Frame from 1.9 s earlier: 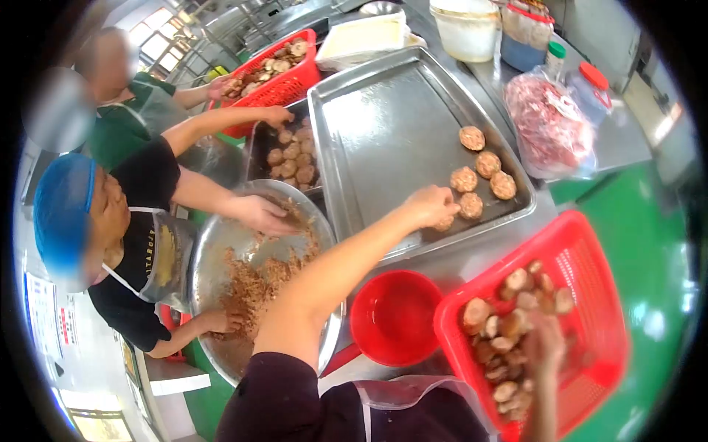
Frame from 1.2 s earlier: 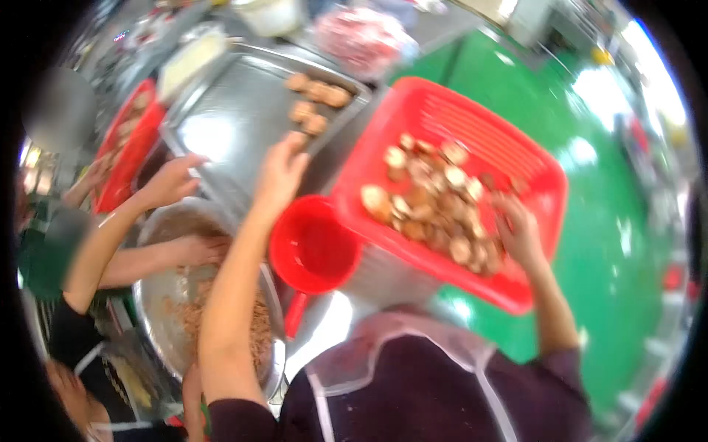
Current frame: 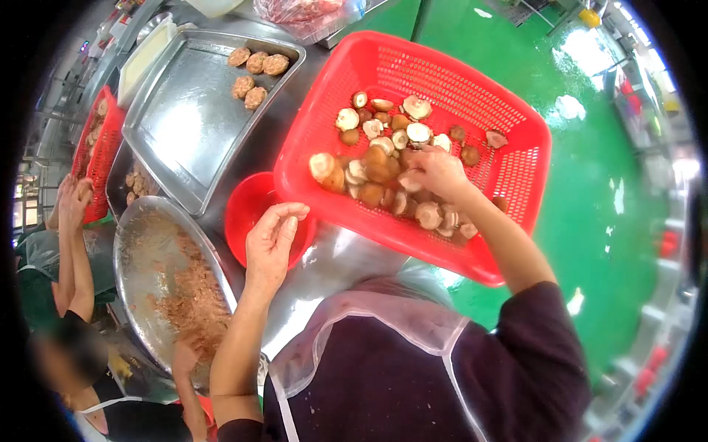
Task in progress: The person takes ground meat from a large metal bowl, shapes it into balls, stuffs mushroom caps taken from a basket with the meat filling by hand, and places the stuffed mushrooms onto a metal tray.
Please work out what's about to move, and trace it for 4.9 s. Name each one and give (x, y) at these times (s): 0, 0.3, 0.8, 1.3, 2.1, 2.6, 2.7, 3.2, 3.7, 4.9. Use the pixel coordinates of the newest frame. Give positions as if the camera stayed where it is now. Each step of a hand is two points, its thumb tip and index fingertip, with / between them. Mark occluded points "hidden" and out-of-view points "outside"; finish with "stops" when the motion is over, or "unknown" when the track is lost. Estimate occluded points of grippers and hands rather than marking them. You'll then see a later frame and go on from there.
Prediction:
mushroom cap: (412, 180) (398, 195) (316, 249) (304, 203) (193, 346) (190, 369) (190, 369) (191, 367) (188, 361) (190, 358)
lump of ground meat: hidden hidden hidden hidden hidden hidden hidden hidden (174, 362) (188, 355)
left hand: (293, 218)/(303, 209) (310, 230)/(321, 216) (313, 243)/(314, 224) (306, 196)/(304, 178) (191, 343)/(184, 334) (184, 371)/(181, 363) (185, 371)/(181, 362) (185, 368)/(182, 360) (180, 353)/(182, 342) (182, 354)/(181, 340)
right hand: (412, 174)/(419, 167) (405, 189)/(409, 189) (413, 218)/(410, 208) (424, 173)/(421, 165) (225, 313)/(214, 308) (225, 259)/(224, 256) (231, 270)/(227, 266) (241, 288)/(244, 282) (178, 366)/(171, 360) (183, 359)/(178, 357)

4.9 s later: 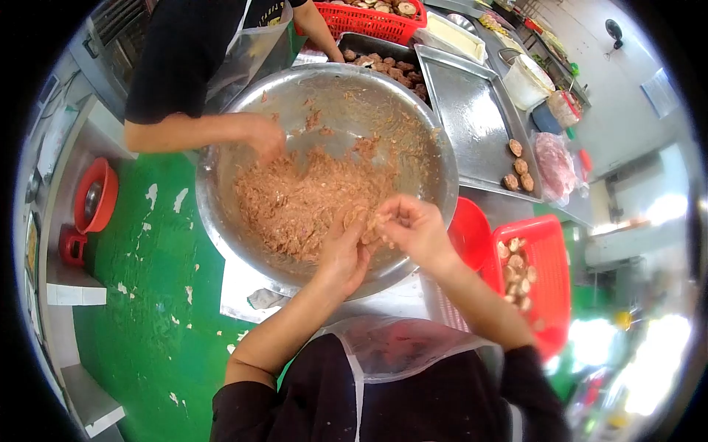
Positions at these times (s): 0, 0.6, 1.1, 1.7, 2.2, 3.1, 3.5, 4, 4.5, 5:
mushroom cap: (372, 227) (349, 223) (361, 230) (394, 221) (439, 198) (495, 170) (489, 160) (487, 166) (490, 171) (490, 171)
lump of ground meat: (375, 223) (349, 221) (361, 228) (394, 219) (438, 196) (494, 168) (488, 160) (487, 166) stops
left hand: (357, 210)/(363, 201) (314, 199)/(351, 196) (336, 204)/(377, 207) (373, 206)/(402, 200) (397, 201)/(416, 198) (492, 144)/(501, 162) (499, 151)/(494, 158) (498, 159)/(489, 161) (494, 135)/(489, 137) (507, 222)/(508, 221)
right hand: (382, 221)/(381, 212) (356, 217)/(346, 197) (365, 231)/(360, 212) (404, 233)/(409, 193) (413, 229)/(414, 197) (541, 208)/(547, 192) (552, 265)/(551, 258) (543, 265)/(542, 260) (551, 283)/(551, 277) (541, 313)/(540, 309)

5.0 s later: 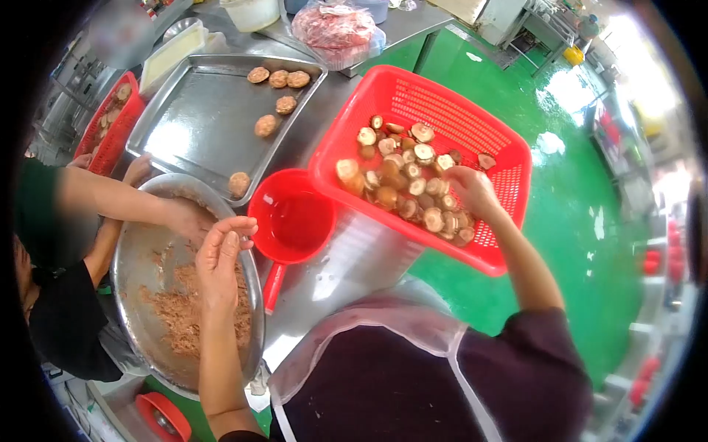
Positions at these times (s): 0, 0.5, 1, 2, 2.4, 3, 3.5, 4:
rectangular metal tray: (221, 119) (221, 119) (229, 104) (230, 76) (220, 89) (211, 101) (199, 125) (189, 155)
left hand: (231, 231)/(241, 218) (269, 225)/(266, 214) (252, 244)/(250, 231) (254, 297)/(235, 284) (249, 301)/(231, 285) (256, 304)/(236, 285) (255, 301)/(234, 283) (261, 306)/(239, 285)
right hand: (449, 179)/(446, 174) (347, 123)/(341, 118) (290, 115)/(290, 114) (332, 75)/(331, 70) (308, 88)/(307, 82) (292, 96)/(291, 89) (268, 103)/(268, 99) (243, 98)/(252, 92)

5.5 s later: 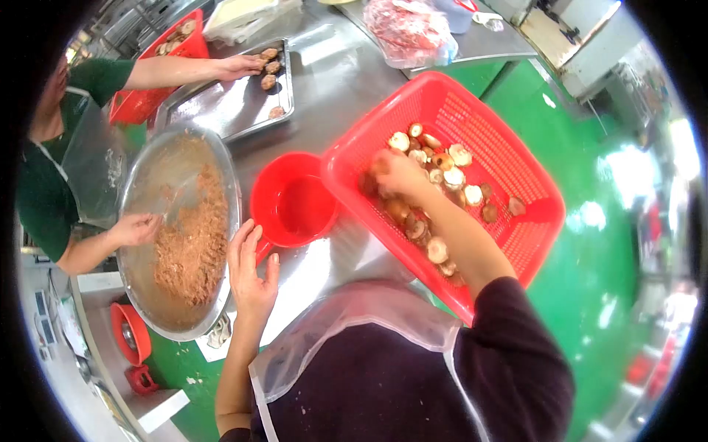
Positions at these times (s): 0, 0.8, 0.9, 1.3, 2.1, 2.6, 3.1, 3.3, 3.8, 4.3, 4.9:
large mushroom cap: (379, 169) (376, 176) (330, 194) (178, 282) (156, 291) (165, 284) (171, 291) (166, 285) (158, 295) (161, 295) (168, 297)
lump of ground meat: hidden hidden hidden hidden hidden (169, 270) (173, 286) (167, 279) (159, 291) (163, 290) (169, 291)
left hand: (269, 255)/(256, 228) (243, 275)/(236, 252) (231, 269)/(234, 245) (170, 275)/(174, 260) (150, 288)/(154, 278) (154, 281)/(160, 272) (164, 276)/(173, 264) (168, 283)/(169, 265) (148, 294)/(155, 275) (156, 288)/(165, 272) (161, 288)/(166, 280)
right hand: (380, 176)/(378, 161) (384, 159)/(371, 154) (345, 165)/(324, 164) (172, 252)/(167, 234) (237, 244)/(241, 241) (169, 272)/(169, 267) (165, 283)/(158, 276) (165, 274)/(158, 269) (169, 263)/(164, 249) (161, 286)/(154, 282) (169, 287)/(163, 282)

